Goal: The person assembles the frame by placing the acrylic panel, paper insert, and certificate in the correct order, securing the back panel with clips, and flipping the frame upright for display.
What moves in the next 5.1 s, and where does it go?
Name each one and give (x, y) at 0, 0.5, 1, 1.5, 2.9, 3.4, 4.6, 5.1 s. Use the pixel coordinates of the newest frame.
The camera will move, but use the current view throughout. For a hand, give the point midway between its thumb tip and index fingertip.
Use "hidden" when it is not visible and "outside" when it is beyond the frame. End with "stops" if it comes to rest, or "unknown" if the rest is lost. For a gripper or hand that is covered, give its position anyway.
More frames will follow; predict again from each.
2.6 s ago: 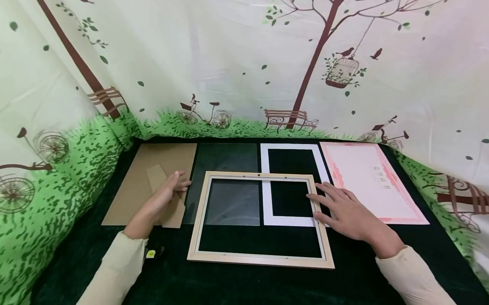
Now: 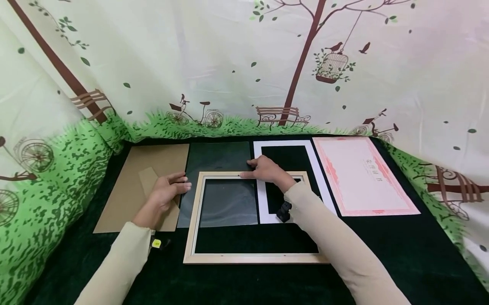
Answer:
light wooden picture frame: (254, 214) (254, 214) (255, 212) (256, 210) (258, 202) stops
clear acrylic panel: (219, 182) (219, 182) (219, 180) (216, 179) (175, 182) (160, 182) (152, 183) (172, 179)
left hand: (189, 180) (189, 180) (187, 177) (185, 175) (146, 161) (132, 166) (114, 165) (136, 164)
right hand: (247, 168) (240, 194) (257, 263) (258, 260) (258, 251) (258, 251) (258, 253) (257, 244)

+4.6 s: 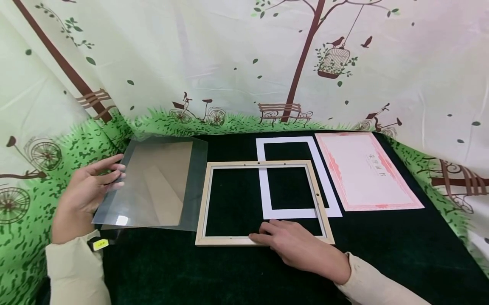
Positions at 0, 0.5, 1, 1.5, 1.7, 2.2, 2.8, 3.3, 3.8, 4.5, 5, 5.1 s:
clear acrylic panel: (157, 180) (177, 176) (200, 172) (218, 171) (224, 171) (241, 171) (246, 171) (252, 171) (255, 169) (257, 167) stops
left hand: (120, 163) (141, 162) (164, 159) (181, 167) (186, 170) (205, 178) (210, 175) (198, 166) (184, 161) (187, 161) (190, 164) (191, 165)
right hand: (261, 248) (260, 239) (265, 228) (275, 201) (283, 191) (297, 173) (303, 172) (309, 166) (316, 162) (322, 159) stops

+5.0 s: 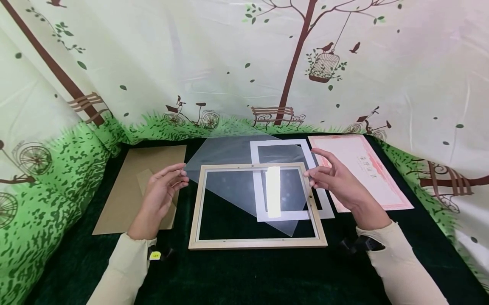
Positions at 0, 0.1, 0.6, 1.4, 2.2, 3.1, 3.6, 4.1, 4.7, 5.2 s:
clear acrylic panel: (253, 169) (253, 170) (254, 169) (256, 169) (256, 164) (258, 169) (257, 173) (257, 183) (256, 191) (256, 197)
left hand: (184, 167) (184, 167) (185, 168) (188, 169) (196, 176) (203, 175) (200, 172) (202, 180) (201, 186) (204, 194)
right hand: (316, 161) (316, 161) (318, 160) (319, 160) (322, 158) (317, 156) (316, 161) (317, 166) (314, 173) (313, 180)

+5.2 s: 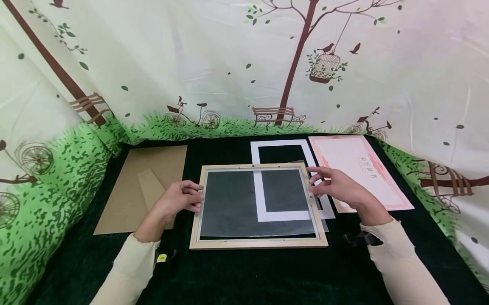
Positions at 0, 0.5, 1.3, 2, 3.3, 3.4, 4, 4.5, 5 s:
left hand: (204, 194) (205, 196) (204, 197) (208, 198) (214, 203) (212, 203) (205, 188) (228, 225) (220, 221)
right hand: (313, 180) (312, 181) (309, 182) (308, 185) (303, 197) (303, 196) (304, 192) (305, 181) (304, 182)

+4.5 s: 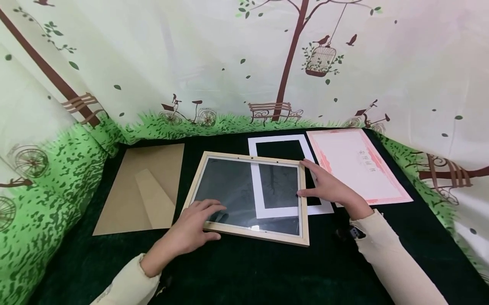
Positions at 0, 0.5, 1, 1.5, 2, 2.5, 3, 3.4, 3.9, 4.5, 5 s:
light wooden picture frame: (249, 196) (250, 194) (248, 188) (245, 187) (247, 188) (239, 188) (236, 189) (236, 188) (236, 188) (236, 188) (232, 187)
clear acrylic panel: (249, 196) (250, 194) (248, 188) (245, 187) (247, 188) (239, 188) (236, 189) (236, 188) (236, 188) (236, 188) (232, 187)
white paper mat border: (286, 174) (286, 174) (286, 174) (286, 174) (286, 174) (286, 174) (286, 174) (287, 174) (286, 173) (298, 167) (313, 159)
left hand: (226, 223) (218, 219) (210, 200) (206, 191) (212, 201) (207, 196) (205, 194) (204, 193) (204, 192) (201, 190) (197, 186)
right hand: (303, 177) (302, 178) (305, 183) (307, 184) (305, 187) (298, 192) (307, 185) (321, 179) (321, 173) (334, 158) (354, 151)

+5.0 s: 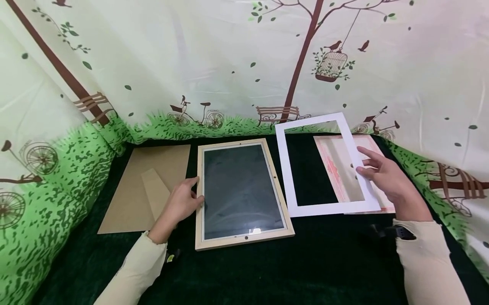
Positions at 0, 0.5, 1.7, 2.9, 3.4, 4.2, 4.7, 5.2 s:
light wooden picture frame: (238, 190) (243, 189) (264, 185) stops
clear acrylic panel: (238, 190) (243, 189) (264, 185) stops
white paper mat border: (321, 164) (327, 160) (285, 178) (262, 181) (262, 183) stops
left hand: (203, 188) (208, 185) (230, 183) (231, 184) (231, 185) (232, 186) (233, 187) (235, 193)
right hand: (363, 157) (371, 155) (321, 169) (303, 179) (301, 187) (295, 195) (296, 193) (312, 182)

